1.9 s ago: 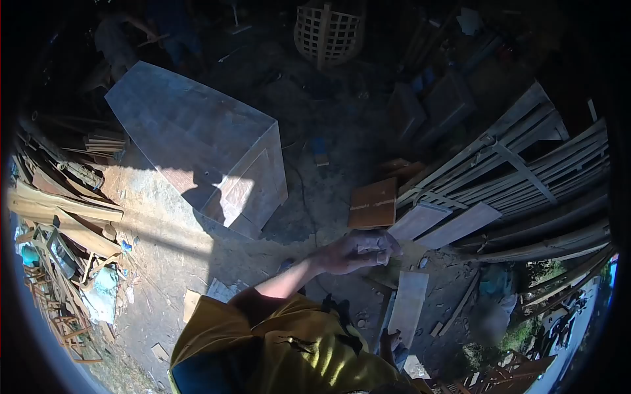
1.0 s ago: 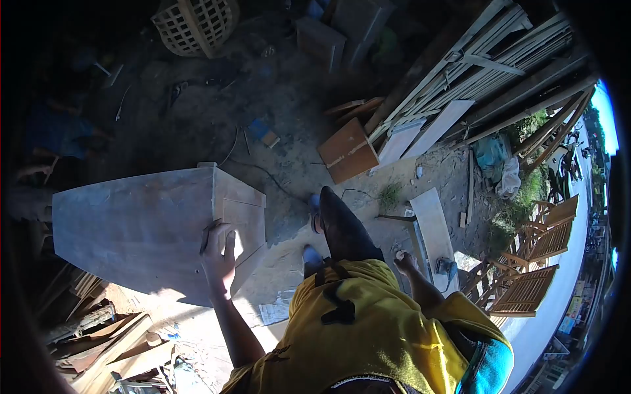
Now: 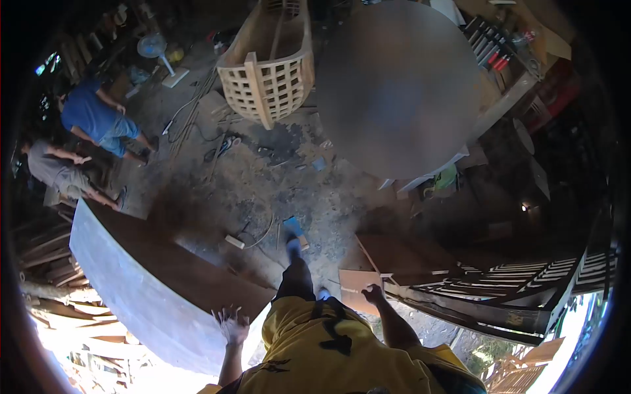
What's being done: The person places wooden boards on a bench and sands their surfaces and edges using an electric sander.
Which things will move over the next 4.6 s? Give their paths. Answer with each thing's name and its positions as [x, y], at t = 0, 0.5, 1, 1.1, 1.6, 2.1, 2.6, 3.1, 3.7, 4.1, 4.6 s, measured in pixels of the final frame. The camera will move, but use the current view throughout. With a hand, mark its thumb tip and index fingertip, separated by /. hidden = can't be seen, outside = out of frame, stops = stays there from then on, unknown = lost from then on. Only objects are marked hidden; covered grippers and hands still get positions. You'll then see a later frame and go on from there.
brown wooden board with filler stripe: [357, 291] [357, 291] [357, 291] [357, 291] [357, 291] [357, 291] [357, 291] [363, 293] [342, 296] [342, 310] [346, 317]
left hand: [246, 313]/[239, 306] [286, 167]/[288, 160] [298, 186]/[296, 188] [310, 182]/[309, 184] [397, 146]/[396, 148] [398, 238]/[398, 243] [368, 305]/[380, 311] [372, 302]/[386, 303] [346, 298]/[347, 303] [350, 315]/[353, 317] [354, 321]/[355, 327]
right hand: [359, 290]/[368, 286] [376, 239]/[385, 241] [360, 276]/[361, 285] [371, 272]/[373, 280] [327, 245]/[319, 253] [302, 210]/[292, 214] [280, 265]/[275, 264] [272, 237]/[264, 233] [293, 219]/[285, 212] [296, 201]/[290, 196] [265, 191]/[260, 186]

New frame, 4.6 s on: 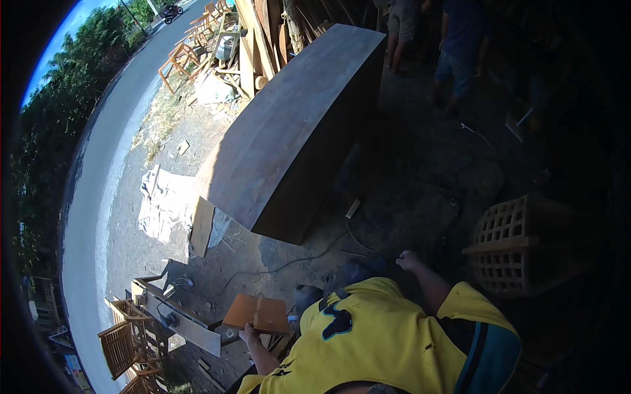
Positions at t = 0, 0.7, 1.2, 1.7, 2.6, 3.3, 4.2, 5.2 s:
brown wooden board with filler stripe: [257, 314] [265, 304] [239, 301] [204, 306] [151, 246] [148, 236] [142, 263] [143, 262]
left hand: [251, 322]/[246, 320] [254, 312]/[256, 314] [227, 313]/[228, 315] [197, 317]/[199, 319] [140, 289]/[143, 284] [142, 290]/[134, 282] [141, 317]/[131, 313] [147, 319]/[125, 303]
right hand: [394, 262]/[401, 256] [418, 267]/[421, 263] [403, 256]/[407, 253] [304, 259]/[306, 249] [150, 209]/[152, 211] unknown

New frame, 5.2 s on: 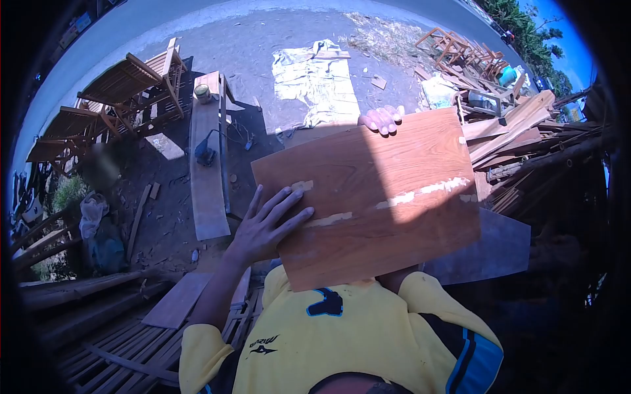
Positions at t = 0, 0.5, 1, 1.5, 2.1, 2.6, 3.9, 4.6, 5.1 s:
brown wooden board with filler stripe: [370, 199] [383, 194] [373, 164] [374, 133] [367, 132] [352, 136] [233, 116] [233, 200] [254, 193]
left hand: [292, 246]/[313, 213] [295, 181]/[306, 152] [347, 110]/[336, 125] [330, 89]/[321, 95] [325, 97]/[320, 98] [314, 117]/[304, 110] [256, 137]/[234, 126] [252, 192]/[245, 200] [268, 186]/[264, 194]

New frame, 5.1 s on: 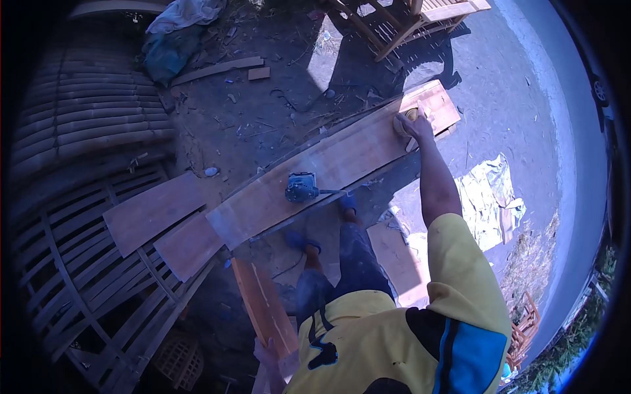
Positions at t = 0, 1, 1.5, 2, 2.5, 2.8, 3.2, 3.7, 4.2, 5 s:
brown wooden board with filler stripe: [266, 310] [234, 284] [228, 256] [236, 229] [259, 208] [261, 199] stops
blue electric palm sander: [302, 187] [302, 190] [310, 177] [359, 195] [385, 213] [386, 215] [347, 208] [307, 215] [262, 223] [297, 211]
left hand: [271, 339]/[262, 336] [244, 318]/[237, 314] [236, 286]/[236, 281] [252, 256]/[255, 250] [278, 230]/[290, 221] [314, 224]/[310, 227] [263, 253]/[255, 252] [251, 268]/[240, 259] [292, 306]/[272, 289] [262, 309]/[247, 306]
right hand: [398, 115]/[420, 101] [308, 215]/[287, 192] [309, 197]/[295, 170] [351, 212]/[353, 182] [377, 226]/[387, 199] [378, 226]/[386, 200] [337, 223]/[344, 199] [292, 228]/[300, 209] [251, 239]/[253, 220] [283, 225]/[296, 207]

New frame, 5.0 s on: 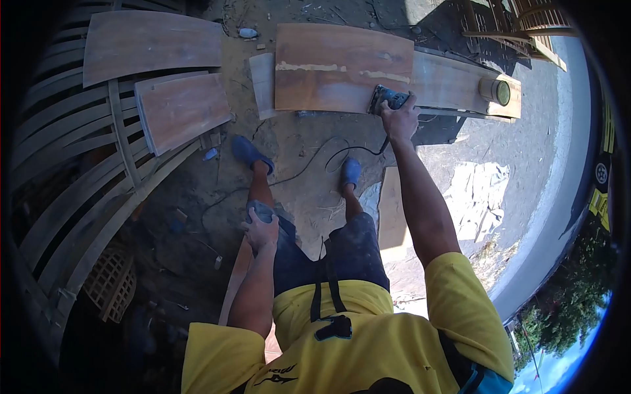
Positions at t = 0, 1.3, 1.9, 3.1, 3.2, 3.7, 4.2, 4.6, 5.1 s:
blue electric palm sander: [389, 100] [398, 104] [297, 98] [362, 101] [384, 104] [356, 101] [275, 98] [362, 100] [390, 102]
left hand: [274, 218]/[249, 208] [254, 215]/[236, 211] [256, 214]/[238, 210] [254, 215]/[237, 211] [254, 215]/[237, 212] [254, 215]/[238, 211] [258, 214]/[241, 210] stops
right hand: [384, 102]/[413, 92] [392, 105]/[422, 97] [292, 108]/[308, 78] [357, 105]/[383, 85] [379, 106]/[408, 92] [352, 103]/[382, 87] [268, 112]/[285, 78] [356, 103]/[383, 84] [385, 103]/[414, 92]

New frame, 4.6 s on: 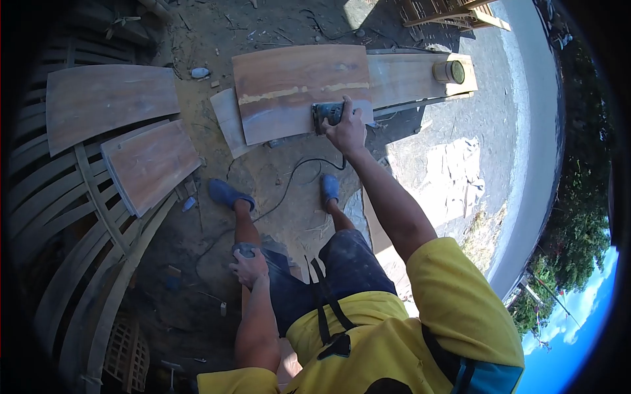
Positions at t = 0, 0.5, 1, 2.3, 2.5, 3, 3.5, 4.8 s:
blue electric palm sander: [330, 116] [356, 111] [312, 122] [257, 123] [292, 115] [372, 105] [301, 107] [242, 136]
left hand: [254, 251]/[236, 251] [256, 250]/[238, 252] [262, 236]/[242, 237] [256, 234]/[238, 235] [256, 241]/[238, 243] [255, 254]/[237, 255] stops
right hand: [326, 121]/[347, 95] [352, 113]/[377, 96] [303, 139]/[321, 103] [250, 142]/[259, 102] [284, 131]/[298, 93] [367, 107]/[390, 90] [296, 107]/[318, 80] [242, 142]/[239, 109]

